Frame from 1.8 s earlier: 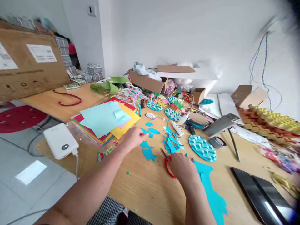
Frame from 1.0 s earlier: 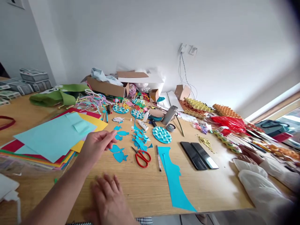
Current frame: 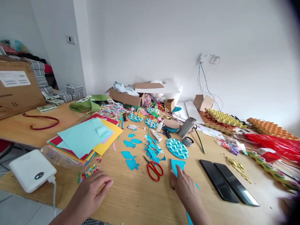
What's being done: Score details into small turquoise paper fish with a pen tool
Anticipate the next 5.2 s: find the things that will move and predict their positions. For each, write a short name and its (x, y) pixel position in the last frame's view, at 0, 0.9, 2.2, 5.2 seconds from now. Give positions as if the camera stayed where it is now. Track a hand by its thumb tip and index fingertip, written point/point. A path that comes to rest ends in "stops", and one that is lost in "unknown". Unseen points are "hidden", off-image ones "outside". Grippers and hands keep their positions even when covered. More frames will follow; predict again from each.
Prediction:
slim gray pen tool: (171, 170) (146, 142) (151, 148) (151, 148)
left hand: (110, 181)/(112, 185) (130, 163)/(134, 164) (134, 165)/(132, 166) unknown
right hand: (175, 173)/(174, 169) (149, 152)/(143, 151) (149, 152)/(145, 150) (149, 153)/(146, 151)

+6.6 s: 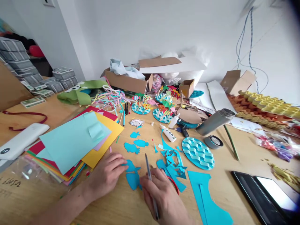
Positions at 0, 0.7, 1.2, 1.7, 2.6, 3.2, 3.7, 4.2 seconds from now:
slim gray pen tool: (151, 184) (147, 189) (153, 191) (157, 188) (146, 191) (150, 189) (154, 190) (155, 174)
wide turquoise paper fish: (134, 181) (134, 181) (134, 181) (131, 181) (136, 175) (133, 177) (136, 177) (138, 175)
left hand: (121, 168)/(130, 170) (120, 166)/(132, 162) (87, 136)/(102, 131) (131, 185)/(130, 186) (132, 193)/(132, 192) unknown
right hand: (147, 185)/(141, 189) (139, 189)/(133, 187) (145, 194)/(140, 195) (150, 184)/(143, 188) (140, 192)/(133, 193) (142, 187)/(135, 184) (147, 192)/(139, 176) (142, 168)/(142, 172)

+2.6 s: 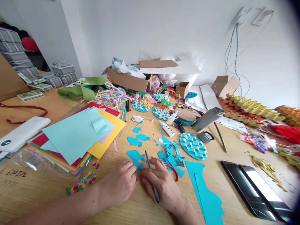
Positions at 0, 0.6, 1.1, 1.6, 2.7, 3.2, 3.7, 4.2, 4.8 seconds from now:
slim gray pen tool: (152, 176) (155, 174) (160, 173) (160, 160) (156, 163) (157, 165) (164, 165) (172, 166) (160, 164)
slender turquoise paper fish: (135, 155) (135, 155) (135, 155) (135, 155) (135, 155) (136, 155) (138, 147) stops
right hand: (147, 177)/(140, 178) (148, 173)/(142, 171) (153, 175)/(146, 163) (149, 155)/(148, 160) (146, 160)/(145, 166) (146, 163)/(146, 170) (153, 159)/(150, 164) (161, 157)/(157, 156) (151, 158)/(146, 157)

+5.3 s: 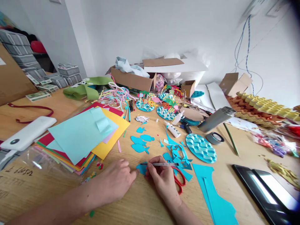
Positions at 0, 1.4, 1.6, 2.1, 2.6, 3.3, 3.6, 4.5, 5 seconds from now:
left hand: (131, 179)/(132, 178) (134, 189)/(134, 175) (133, 188)/(133, 176) (132, 184)/(132, 176) (132, 183)/(133, 173) (130, 180)/(133, 173) stops

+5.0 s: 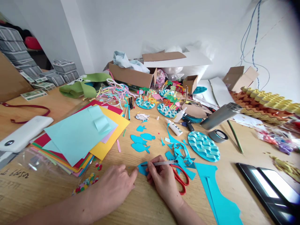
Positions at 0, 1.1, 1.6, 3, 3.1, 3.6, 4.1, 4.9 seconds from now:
slim gray pen tool: (160, 164) (160, 164) (160, 164) (159, 165) (159, 165) (159, 165) (160, 166) (170, 168)
left hand: (129, 183)/(133, 173) (129, 183)/(134, 172) (129, 182)/(134, 172) (130, 181)/(135, 172) (130, 181)/(135, 171) (129, 183)/(135, 171) (128, 183)/(135, 170) (126, 164)/(131, 166)
right hand: (147, 160)/(150, 167) (147, 160)/(150, 168) (147, 160)/(150, 168) (147, 163)/(150, 170) (147, 163)/(150, 170) (147, 163)/(150, 170) (148, 164)/(151, 171) (155, 162)/(156, 171)

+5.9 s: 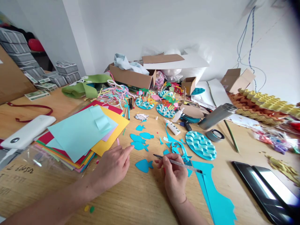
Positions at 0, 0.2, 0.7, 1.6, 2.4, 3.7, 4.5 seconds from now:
slim gray pen tool: (178, 164) (177, 164) (174, 163) (171, 162) (171, 161) (157, 160) (157, 160)
left hand: (125, 154)/(134, 147) (125, 155)/(134, 152) (126, 169)/(131, 175) (126, 169)/(132, 173) (123, 165)/(127, 171) (125, 171)/(134, 172) (124, 171)/(134, 170)
right hand: (165, 155)/(165, 160) (163, 155)/(164, 160) (161, 155)/(161, 160) (159, 155)/(158, 160) (159, 155)/(159, 160) (146, 157)/(149, 163) (146, 157)/(148, 163)

